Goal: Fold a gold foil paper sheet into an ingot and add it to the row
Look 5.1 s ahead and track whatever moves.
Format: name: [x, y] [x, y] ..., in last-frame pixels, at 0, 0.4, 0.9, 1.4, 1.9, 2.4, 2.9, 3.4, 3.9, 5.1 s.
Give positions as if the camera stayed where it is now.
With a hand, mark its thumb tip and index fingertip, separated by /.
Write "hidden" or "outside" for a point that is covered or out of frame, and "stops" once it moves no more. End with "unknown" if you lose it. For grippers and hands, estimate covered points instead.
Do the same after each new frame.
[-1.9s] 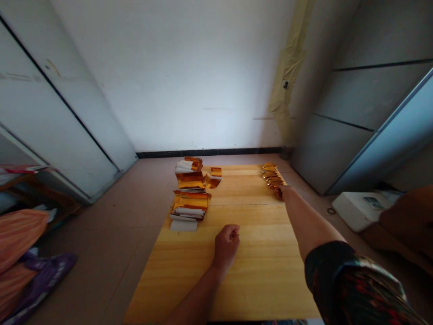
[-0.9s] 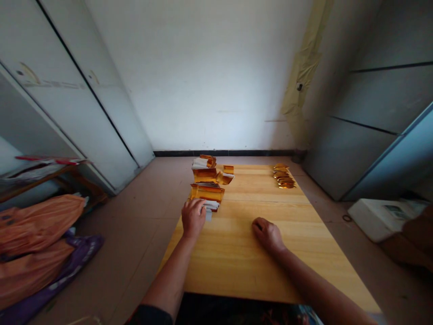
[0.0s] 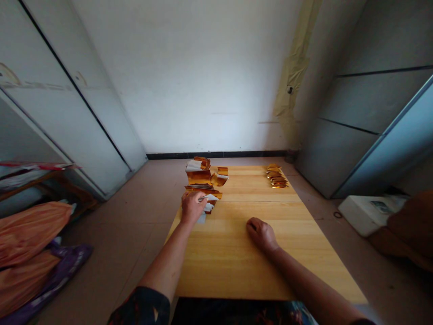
gold foil paper sheet with white back: [210, 199] [225, 197] [245, 227] [247, 233] [248, 231] [249, 230] [247, 219] [247, 220] [246, 220] [244, 218]
left hand: [205, 198]/[206, 198] [214, 192]/[214, 190] [241, 231]/[236, 232] [238, 244]/[233, 222] [234, 248]/[245, 231] [236, 239]/[244, 238] [242, 225]/[243, 214] [240, 224]/[239, 206] [240, 224]/[239, 219] [239, 221]/[237, 215]
right hand: [250, 225]/[247, 229] [238, 235]/[234, 236] [252, 209]/[258, 201] [251, 214]/[247, 211] [248, 212]/[248, 214] [248, 213]/[247, 213] [252, 225]/[250, 219] [254, 214]/[252, 209] [254, 212]/[251, 209] [253, 213]/[251, 213]

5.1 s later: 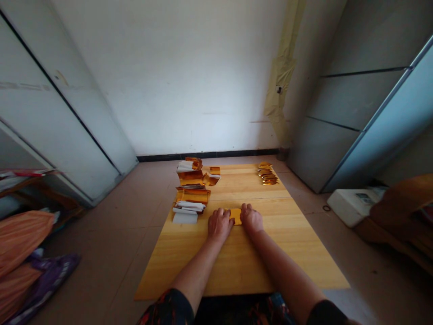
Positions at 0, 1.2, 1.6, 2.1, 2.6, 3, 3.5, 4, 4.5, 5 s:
left hand: [232, 219]/[229, 214] [232, 216]/[230, 211] [231, 215]/[230, 210] [234, 219]/[233, 217] [233, 219]/[233, 217] [233, 222]/[232, 218] [226, 220]/[233, 216] [233, 222]/[234, 217] [229, 208]/[229, 209] [225, 210]/[229, 203]
right hand: [245, 211]/[244, 211] [243, 211]/[243, 212] [244, 210]/[244, 211] [248, 210]/[248, 208] [239, 220]/[243, 210] [248, 221]/[247, 208] [254, 218]/[248, 208] [244, 221]/[242, 221] [246, 208]/[245, 209] [246, 208]/[247, 210]

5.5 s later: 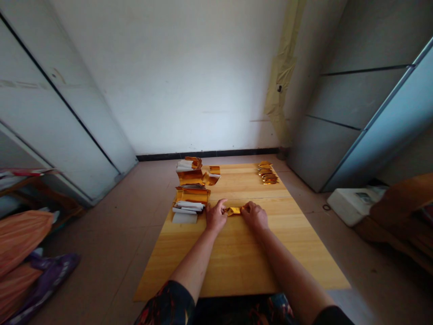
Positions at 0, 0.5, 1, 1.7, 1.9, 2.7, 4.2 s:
left hand: [224, 213]/[227, 201] [228, 215]/[230, 216] [226, 210]/[226, 213] [226, 210]/[226, 213] [227, 210]/[229, 210] [230, 220]/[232, 221] [225, 216]/[229, 212]

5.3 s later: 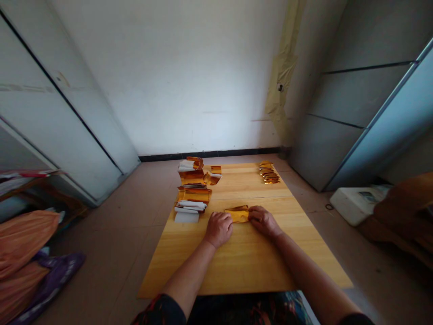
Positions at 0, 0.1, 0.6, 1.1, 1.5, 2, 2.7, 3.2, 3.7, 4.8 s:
left hand: [230, 224]/[232, 225] [230, 224]/[231, 225] [230, 224]/[231, 226] [231, 219]/[232, 222] [230, 215]/[230, 219] [230, 216]/[229, 218] [230, 215]/[226, 217] [232, 215]/[232, 216] [230, 223]/[234, 223] [229, 224]/[234, 223]
right hand: [252, 219]/[248, 222] [252, 219]/[248, 222] [252, 221]/[249, 222] [249, 215]/[250, 219] [248, 212]/[249, 215] [246, 213]/[249, 214] [246, 210]/[248, 213] [244, 210]/[243, 212] [240, 214]/[243, 212] [238, 211]/[235, 211]

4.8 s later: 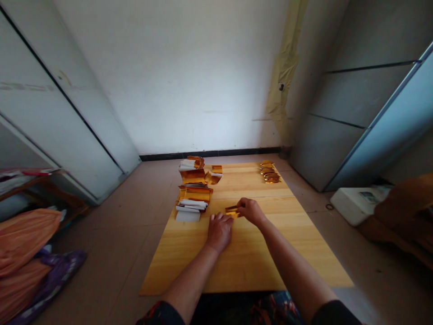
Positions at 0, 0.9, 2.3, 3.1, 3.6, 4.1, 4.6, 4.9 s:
gold foil paper sheet with white back: [233, 212] [233, 212] [238, 214] [239, 219] stops
right hand: [239, 211]/[235, 211] [243, 214]/[243, 211] [249, 219]/[248, 217] [252, 220]/[248, 222] [250, 226]/[248, 227] [247, 216]/[247, 206] [247, 219]/[240, 215] [245, 226]/[239, 220]

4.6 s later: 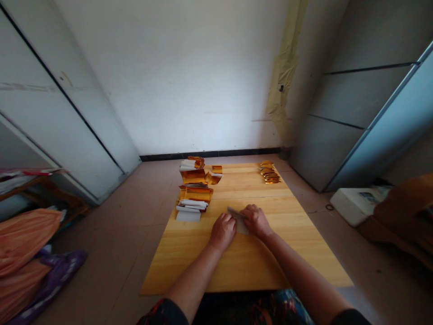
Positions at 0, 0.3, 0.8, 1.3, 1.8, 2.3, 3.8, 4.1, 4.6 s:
left hand: [233, 224]/[235, 227] [231, 225]/[236, 216] [233, 223]/[235, 220] [234, 225]/[239, 218] [238, 230]/[238, 216] [237, 232]/[241, 226] [236, 226]/[238, 226] stops
right hand: [247, 219]/[240, 215] [245, 226]/[239, 220] [243, 229]/[240, 221] [250, 233]/[248, 228] [247, 231]/[243, 228] [245, 229]/[243, 228] [245, 223]/[246, 225] stops

